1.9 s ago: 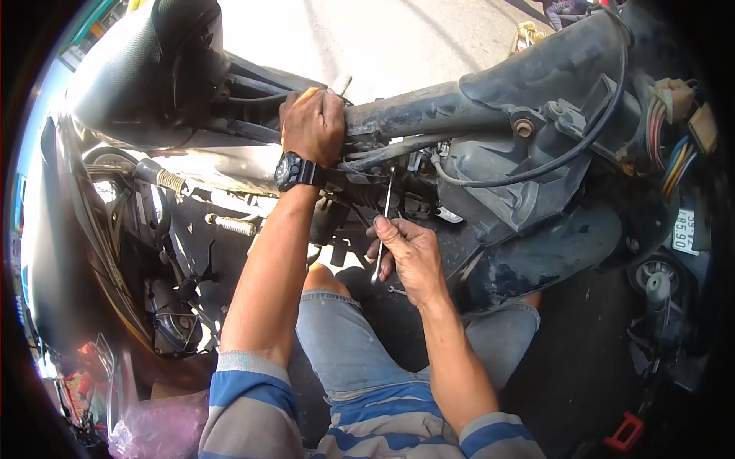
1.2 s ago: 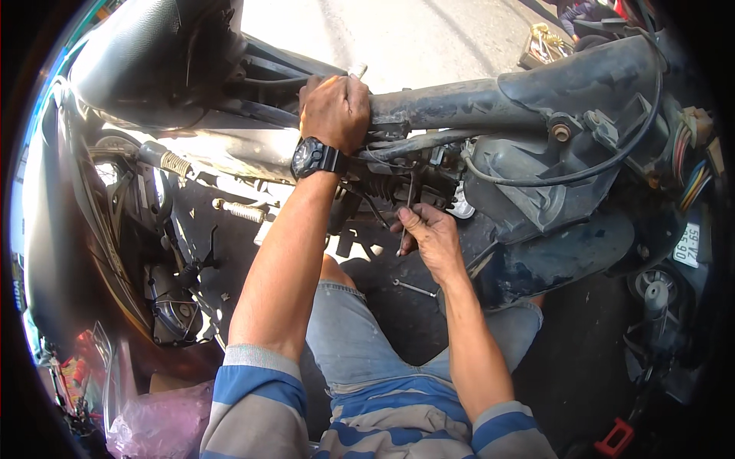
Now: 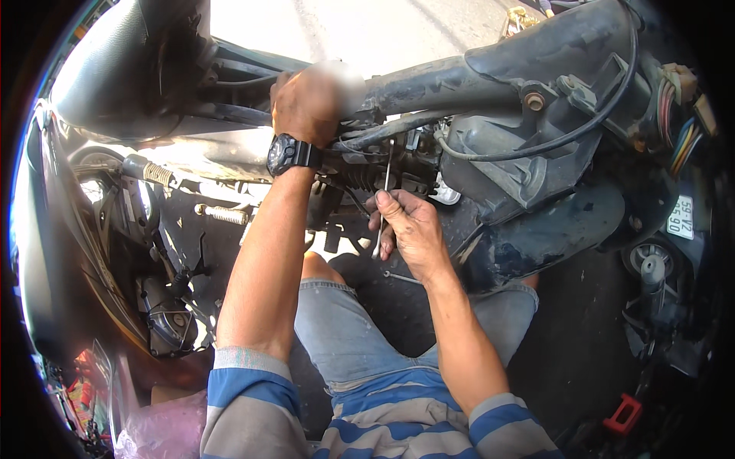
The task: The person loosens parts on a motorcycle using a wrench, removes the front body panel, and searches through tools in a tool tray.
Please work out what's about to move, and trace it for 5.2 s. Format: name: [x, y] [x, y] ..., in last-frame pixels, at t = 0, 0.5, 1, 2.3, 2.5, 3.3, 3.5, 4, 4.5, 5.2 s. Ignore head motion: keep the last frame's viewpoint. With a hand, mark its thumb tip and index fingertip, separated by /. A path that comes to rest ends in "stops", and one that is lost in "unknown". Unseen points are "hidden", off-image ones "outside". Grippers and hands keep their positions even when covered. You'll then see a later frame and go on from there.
silver combination wrench: [385, 197] [380, 195] [384, 195] [371, 200] [381, 193] [372, 197] [392, 183] [377, 195] [385, 181] [386, 196]
right hand: [378, 195]/[370, 211] [385, 179]/[367, 195] [380, 195]/[369, 209] [382, 174]/[361, 197] [377, 185]/[369, 201] [379, 178]/[365, 196] [383, 184]/[381, 197] [376, 183]/[365, 201] [378, 184]/[370, 195] [394, 176]/[376, 188]

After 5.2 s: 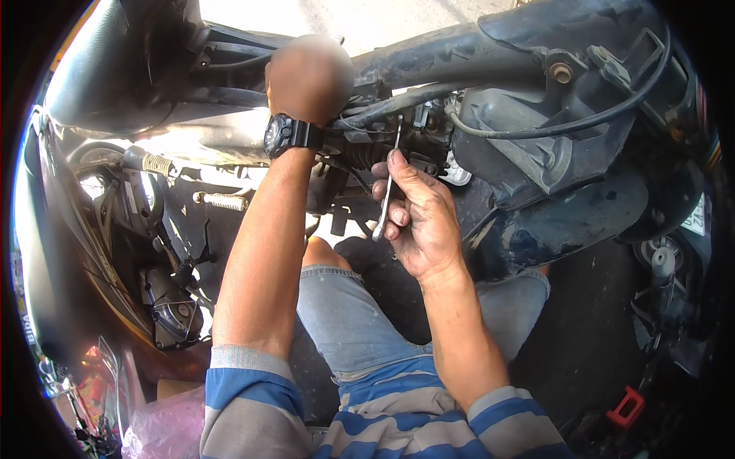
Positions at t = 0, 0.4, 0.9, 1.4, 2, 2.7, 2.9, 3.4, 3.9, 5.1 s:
silver combination wrench: [389, 180] [397, 162] [388, 176] [392, 176] [383, 183] [381, 178] [375, 184] [368, 183] [368, 198] [380, 178]
right hand: [399, 156]/[377, 171] [389, 164]/[385, 170] [396, 153]/[376, 169] [383, 179]/[380, 188] [385, 162]/[370, 182] [374, 175]/[368, 190] [371, 176]/[362, 194] [372, 164]/[359, 184] [367, 193]/[365, 206] [382, 152]/[368, 174]

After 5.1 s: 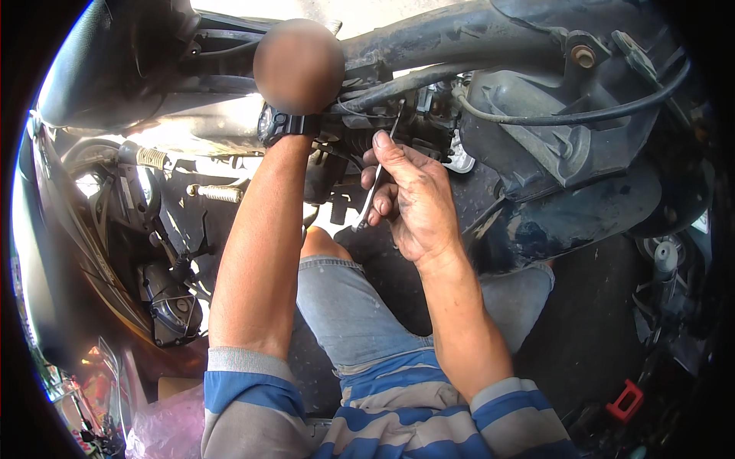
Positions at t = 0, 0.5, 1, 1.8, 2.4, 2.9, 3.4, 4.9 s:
silver combination wrench: [380, 168] [398, 155] [387, 168] [377, 171] [387, 171] [392, 150] [386, 162] [391, 142]
right hand: [383, 135]/[366, 163] [386, 156]/[388, 170] [381, 150]/[370, 174] [368, 162]/[364, 179] [396, 134]/[375, 163] [385, 147]/[381, 163] [384, 148]/[371, 172] [378, 145]/[380, 154]

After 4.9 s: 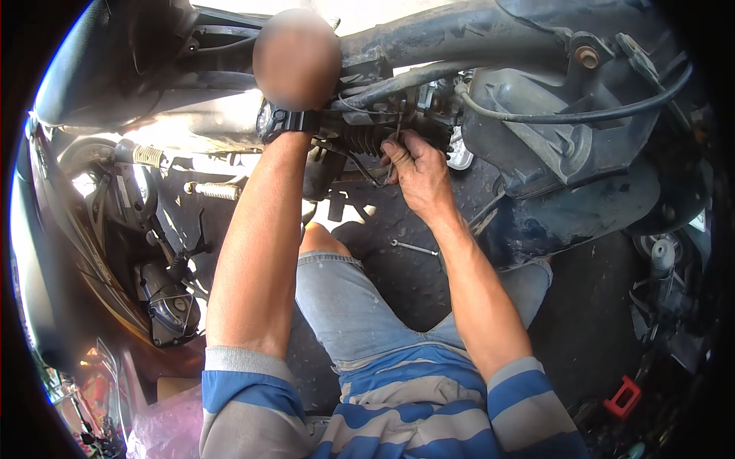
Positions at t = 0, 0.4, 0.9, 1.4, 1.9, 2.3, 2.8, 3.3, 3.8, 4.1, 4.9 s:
silver combination wrench: [397, 140] [383, 159] [384, 162] [405, 137] [390, 153] [378, 159] [393, 142] [396, 137] [402, 163] [396, 157] [405, 157]
right hand: [384, 143]/[385, 152] [376, 155]/[372, 172] [392, 131]/[374, 153] [396, 141]/[388, 148] [385, 156]/[375, 168] [391, 134]/[369, 146] [399, 138]/[380, 153] [404, 132]/[390, 142] [415, 127]/[396, 133] [416, 119]/[399, 123] [411, 132]/[393, 144]

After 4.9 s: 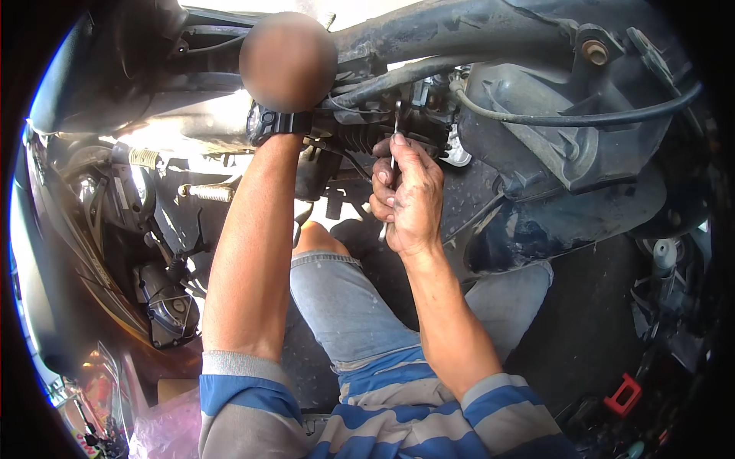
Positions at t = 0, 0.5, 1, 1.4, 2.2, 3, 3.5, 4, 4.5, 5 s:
silver combination wrench: [393, 168] [383, 172] [396, 153] [395, 167] [405, 157] [439, 202] [543, 262] [597, 273] [539, 224] [481, 242]
left hand: [304, 21]/[303, 41] [306, 30]/[306, 44] [299, 24]/[299, 39] [302, 8]/[302, 29] outside/[315, 20] [360, 10]/[328, 20] [546, 316]/[559, 265] [611, 323]/[624, 271] [524, 259]/[492, 253] [454, 307]/[438, 285]
right hand: [400, 139]/[380, 152] [404, 120]/[389, 131] [399, 128]/[380, 148] [410, 123]/[386, 135] [428, 102]/[406, 106] [469, 132]/[440, 141] [554, 199]/[525, 214] [594, 212]/[575, 236] [558, 225]/[533, 243] [482, 256]/[452, 278]

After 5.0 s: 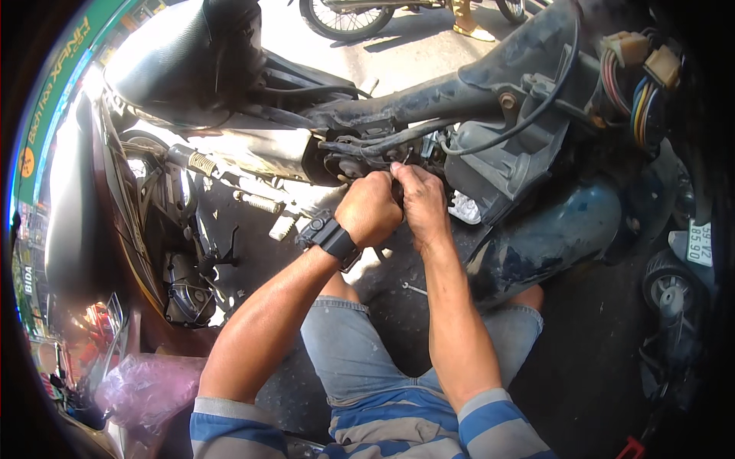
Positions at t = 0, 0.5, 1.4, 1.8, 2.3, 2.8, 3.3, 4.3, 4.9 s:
silver combination wrench: [402, 168] [341, 171] hidden hidden hidden hidden hidden hidden hidden
left hand: [394, 199]/[391, 197] [333, 204]/[331, 202] [638, 303]/[618, 260] [658, 313]/[658, 273] [669, 264]/[646, 244] [677, 247]/[643, 239] [668, 249]/[634, 243] [672, 219]/[634, 235] [676, 223]/[639, 237]
right hand: [397, 165]/[391, 180] [328, 157]/[342, 183] unknown

